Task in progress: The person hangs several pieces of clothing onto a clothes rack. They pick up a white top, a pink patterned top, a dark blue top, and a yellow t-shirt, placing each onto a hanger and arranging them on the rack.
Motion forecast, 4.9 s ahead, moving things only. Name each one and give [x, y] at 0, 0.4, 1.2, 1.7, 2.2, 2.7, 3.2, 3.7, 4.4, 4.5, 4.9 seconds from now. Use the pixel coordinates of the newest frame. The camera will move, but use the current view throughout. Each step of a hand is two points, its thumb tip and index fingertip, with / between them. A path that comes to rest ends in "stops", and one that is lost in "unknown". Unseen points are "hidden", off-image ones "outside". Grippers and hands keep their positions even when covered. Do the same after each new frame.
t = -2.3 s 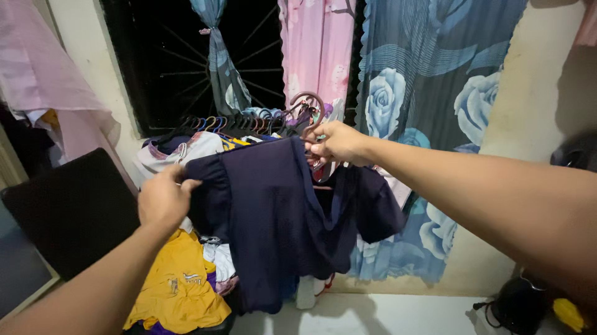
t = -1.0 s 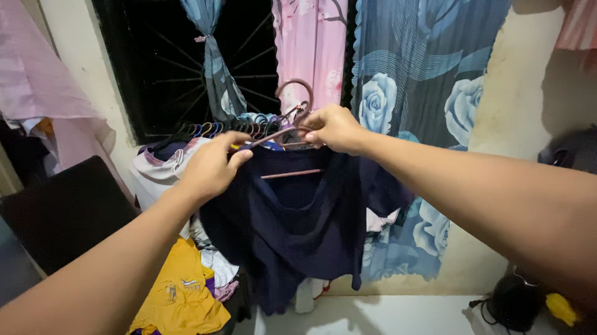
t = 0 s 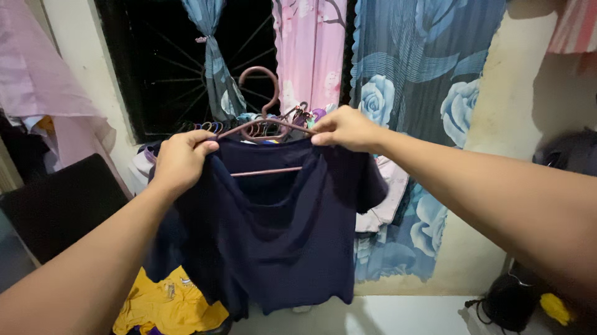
dark blue top: [275, 228] [269, 227] [268, 224] [263, 240] [240, 235] [277, 238] [287, 239] [296, 249] [337, 239] [339, 237] [343, 225]
mauve plastic hanger: [264, 137] [264, 133] [265, 137] [262, 157] [241, 147] [272, 147] [275, 167] [291, 175] [337, 173] stops
left hand: [214, 144]/[211, 136] [213, 143]/[210, 134] [215, 142]/[212, 135] [216, 163]/[215, 157] [194, 157]/[191, 146] [181, 184]/[170, 167] [173, 187]/[169, 176] [201, 182]/[203, 175] [275, 157]/[278, 153] [283, 153]/[285, 150] [301, 147]/[303, 145]
right hand: [319, 142]/[315, 133] [317, 135]/[321, 132] [317, 146]/[325, 136] [310, 142]/[314, 152] [303, 153]/[300, 144] [295, 137]/[295, 143] [290, 157]/[290, 155] [297, 167]/[299, 163] [340, 152]/[340, 152] [342, 150]/[344, 150] [344, 151]/[346, 153]

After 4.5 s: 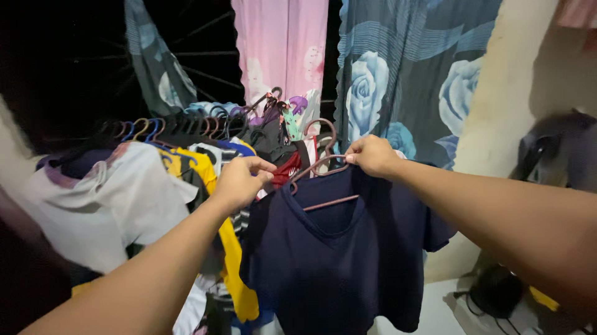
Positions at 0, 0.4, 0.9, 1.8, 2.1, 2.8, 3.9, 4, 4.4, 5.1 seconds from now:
dark blue top: [340, 256] [334, 236] [332, 237] [326, 236] [343, 210] stops
mauve plastic hanger: [325, 171] [317, 168] [315, 182] [316, 179] [317, 173] stops
yellow t-shirt: [82, 288] [82, 288] [82, 288] [82, 288] [82, 288] [82, 288] outside outside [137, 304] [309, 242]
left hand: [271, 177]/[271, 170] [286, 155]/[286, 150] [286, 158]/[286, 155] [282, 186]/[282, 184] [261, 207]/[259, 203] [141, 280]/[140, 278] outside [155, 301]/[156, 305] [140, 254]/[140, 241] [238, 194]/[234, 185]
right hand: [348, 159]/[347, 158] [335, 150]/[337, 151] [331, 164]/[335, 164] [332, 167]/[330, 150] [301, 178]/[293, 157] [183, 238]/[160, 224] [173, 327]/[162, 311] [163, 329]/[162, 309] [154, 268]/[157, 269] [247, 115]/[243, 143]

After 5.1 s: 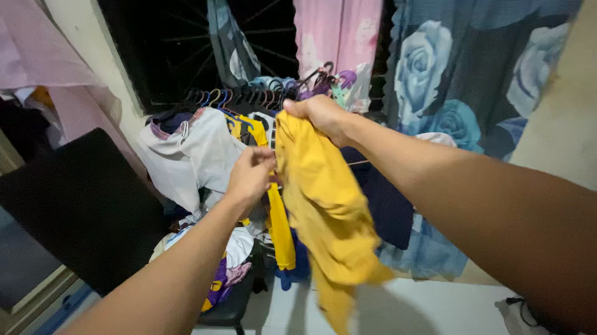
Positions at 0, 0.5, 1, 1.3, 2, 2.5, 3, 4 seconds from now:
yellow t-shirt: [326, 209] [331, 267] [265, 264] [265, 252] [283, 260] [268, 271] [278, 250] [298, 256]
left hand: [274, 161]/[275, 155] [307, 161]/[303, 173] [274, 162]/[268, 169] [206, 194]/[206, 187] [237, 172]/[246, 184] [296, 154]/[305, 168] [285, 172]/[288, 182] [301, 134]/[318, 136]
right hand: [285, 103]/[280, 124] [333, 162]/[342, 168] [300, 177]/[303, 177] [305, 117]/[312, 127] [304, 162]/[312, 167] [281, 210]/[276, 213] [272, 161]/[265, 163] [300, 147]/[292, 147]

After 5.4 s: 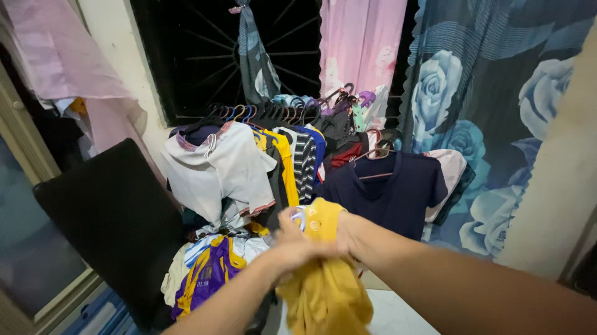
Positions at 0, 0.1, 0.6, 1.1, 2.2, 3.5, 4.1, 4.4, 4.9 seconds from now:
yellow t-shirt: [325, 274] [332, 265] [300, 273] [285, 255] [302, 244] [319, 229] [283, 238] [316, 219] [307, 217]
left hand: [341, 248]/[289, 207] [336, 265]/[294, 207] [264, 188]/[286, 195] [261, 213]/[259, 212] [263, 219]/[267, 213] [262, 211]/[270, 218] [296, 145]/[311, 163] [295, 205]/[298, 193] [304, 142]/[317, 151]
right hand: [301, 214]/[295, 221] [298, 204]/[294, 210] [276, 215]/[270, 225] [289, 174]/[294, 185] [307, 167]/[305, 172] [300, 144]/[298, 149] [289, 162]/[294, 173] [315, 130]/[310, 136] [328, 151]/[325, 152]

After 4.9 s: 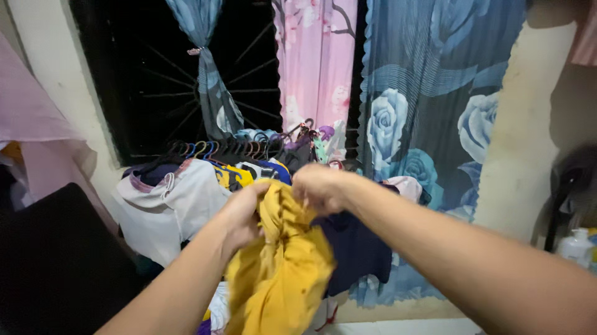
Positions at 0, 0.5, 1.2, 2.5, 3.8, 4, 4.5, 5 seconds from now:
yellow t-shirt: [278, 261] [278, 279] [278, 265] [302, 253] [286, 263] [295, 287] [299, 305] [314, 311]
left hand: [271, 184]/[285, 192] [272, 236]/[273, 241] [286, 182]/[302, 202] [293, 150]/[336, 169] [281, 237]/[266, 227] [265, 264]/[264, 256] [314, 246]/[312, 244] [266, 266]/[261, 263]
right hand: [295, 192]/[293, 193] [286, 193]/[285, 198] [284, 208]/[282, 215] [331, 186]/[302, 200] [356, 182]/[353, 182] [355, 203]/[358, 209] [304, 314]/[289, 274] [363, 279]/[334, 259]

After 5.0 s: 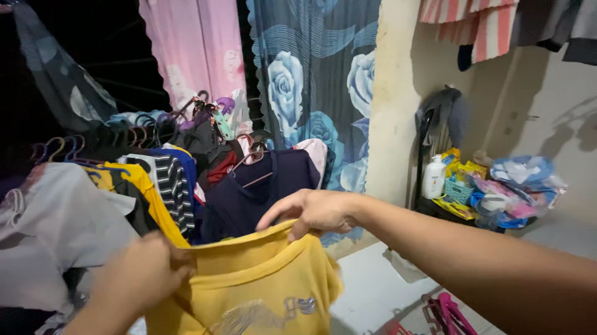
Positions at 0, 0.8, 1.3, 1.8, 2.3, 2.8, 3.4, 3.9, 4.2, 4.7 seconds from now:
yellow t-shirt: [257, 288] [247, 252] [274, 285] [270, 314] [349, 317] [409, 302] [430, 313] [426, 311] [415, 312] [398, 301]
bright pink plastic hanger: [452, 315] [452, 315] [452, 315] [452, 315] [452, 315] [452, 315] [452, 315] [469, 323] [504, 314] [539, 285]
left hand: [192, 265]/[184, 264] [193, 253]/[185, 208] [205, 255]/[189, 216] [272, 268]/[266, 242] [339, 277]/[335, 257] [408, 255]/[401, 239] [449, 259]/[439, 241] [428, 271]/[420, 248] [413, 268]/[410, 252] [403, 250]/[394, 238]
right hand: [296, 241]/[265, 231] [304, 232]/[278, 193] [292, 237]/[272, 214] [357, 282]/[350, 271] [425, 319]/[417, 315] outside outside outside [513, 326]/[510, 322] [573, 283]/[552, 273]

